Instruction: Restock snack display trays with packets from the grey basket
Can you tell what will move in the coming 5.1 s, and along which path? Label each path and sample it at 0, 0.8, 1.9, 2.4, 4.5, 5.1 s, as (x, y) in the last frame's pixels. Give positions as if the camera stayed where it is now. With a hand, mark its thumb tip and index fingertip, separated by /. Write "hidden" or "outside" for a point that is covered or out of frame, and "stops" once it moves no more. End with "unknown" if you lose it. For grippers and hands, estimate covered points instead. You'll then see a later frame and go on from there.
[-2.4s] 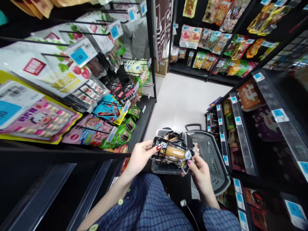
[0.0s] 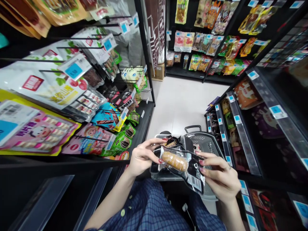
black and clear snack packet: (177, 163) (180, 167) (181, 169) (177, 150) (201, 161) hidden
black and clear snack packet: hidden hidden hidden hidden (169, 149) (177, 157)
left hand: (160, 158)/(159, 162) (168, 163)/(171, 152) (180, 186)/(188, 173) (177, 155)/(181, 149) (170, 150)/(170, 151) (168, 144)/(164, 146)
right hand: (202, 171)/(200, 175) (206, 163)/(206, 161) (192, 148)/(187, 141) (182, 149)/(183, 150) (202, 159)/(201, 161) (195, 162)/(189, 153)

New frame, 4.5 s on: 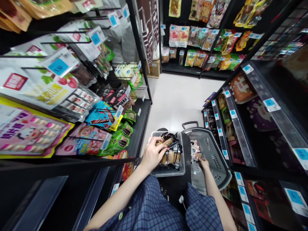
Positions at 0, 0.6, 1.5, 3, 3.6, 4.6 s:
black and clear snack packet: (165, 145) (172, 152) (177, 151) (173, 156) (174, 149) (173, 153)
left hand: (166, 147)/(166, 147) (162, 140)/(159, 142) (171, 154)/(174, 147) (168, 150)/(162, 158) (174, 164)/(179, 149) (168, 151)/(175, 149)
right hand: (199, 154)/(198, 156) (190, 156)/(184, 148) (172, 161)/(181, 145) (178, 156)/(180, 162) (173, 165)/(167, 159) (181, 156)/(183, 164)

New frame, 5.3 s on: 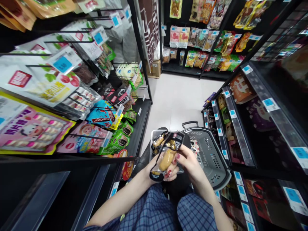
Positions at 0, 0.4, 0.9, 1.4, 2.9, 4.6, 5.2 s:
black and clear snack packet: (167, 158) (176, 154) (177, 156) (178, 156) (173, 153) (193, 156) (198, 164)
left hand: (169, 151)/(173, 165) (170, 153)/(176, 155) (181, 170)/(179, 161) (181, 169)/(181, 161) (166, 144)/(169, 144) (173, 164)/(180, 162) (166, 145)/(162, 142)
right hand: (174, 154)/(170, 148) (179, 150)/(178, 146) (176, 151)/(175, 149) (177, 153)/(176, 150) (174, 159)/(175, 161) (194, 157)/(193, 150) (202, 157)/(200, 158)

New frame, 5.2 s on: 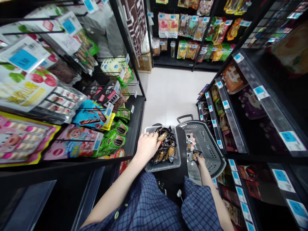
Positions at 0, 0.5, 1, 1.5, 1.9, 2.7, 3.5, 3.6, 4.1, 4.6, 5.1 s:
black and clear snack packet: (162, 137) (157, 134) (172, 146) (172, 146) (173, 145) (171, 156) (178, 155) (177, 155) (178, 154) (177, 153) (177, 145)
left hand: (160, 141)/(157, 138) (150, 135)/(149, 142) (162, 148)/(161, 158) (162, 148)/(162, 157) (164, 147)/(164, 154) (171, 152)/(177, 156) (178, 171)/(183, 165) (179, 171)/(182, 166) (180, 168)/(182, 165) (180, 170)/(179, 167) (181, 167)/(174, 140)
right hand: (198, 149)/(196, 150) (197, 137)/(196, 140) (180, 149)/(178, 151) (178, 147)/(179, 156) (179, 148)/(179, 156) (177, 148)/(176, 141) (182, 146)/(184, 149) (182, 146)/(183, 149) (182, 144)/(183, 147) (181, 142)/(182, 146) (182, 147)/(182, 150)

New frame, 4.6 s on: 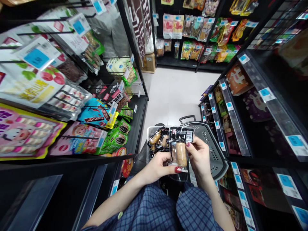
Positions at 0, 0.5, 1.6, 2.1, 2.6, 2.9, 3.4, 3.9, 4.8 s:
black and clear snack packet: (180, 153) (180, 145) (206, 147) (202, 163) hidden hidden hidden hidden hidden
black and clear snack packet: (155, 138) (155, 138) (155, 138) (158, 139) (151, 136) (163, 140) (169, 146) (169, 142) (170, 149)
left hand: (183, 169)/(182, 167) (184, 167)/(177, 140) (156, 139)/(152, 137) (156, 142)/(150, 141) (147, 138)/(144, 143) (158, 141)/(156, 147) (164, 146)/(162, 152) (167, 150)/(173, 138) (166, 145)/(174, 152)
right hand: (185, 142)/(185, 146) (185, 147)/(185, 150) (210, 147)/(212, 154) (205, 161)/(205, 165) (201, 134)/(199, 137) (181, 144)/(178, 142) (174, 148)/(173, 153) (167, 152)/(170, 157) (176, 147)/(181, 157)

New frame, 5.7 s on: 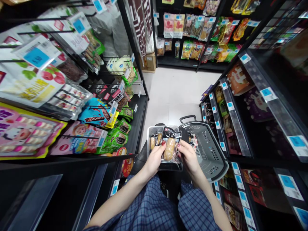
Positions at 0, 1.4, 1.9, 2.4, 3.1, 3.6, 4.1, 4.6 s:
black and clear snack packet: (170, 149) (165, 153) (199, 145) (212, 144) (201, 146) (201, 146) (201, 148) (191, 151)
black and clear snack packet: hidden hidden (164, 141) (166, 140) (164, 142) (150, 148) (163, 149) (165, 146)
left hand: (168, 142)/(173, 148) (164, 146)/(172, 141) (160, 137)/(162, 132) (164, 136)/(163, 138) (159, 136)/(156, 135) (147, 138)/(164, 140) (159, 142)/(175, 138) (169, 139)/(172, 135)
right hand: (176, 144)/(178, 152) (177, 149)/(179, 146) (196, 148)/(195, 142) (209, 146)/(208, 141) (200, 149)/(197, 142) (201, 149)/(198, 141) (201, 150)/(197, 143) (191, 151)/(186, 145)

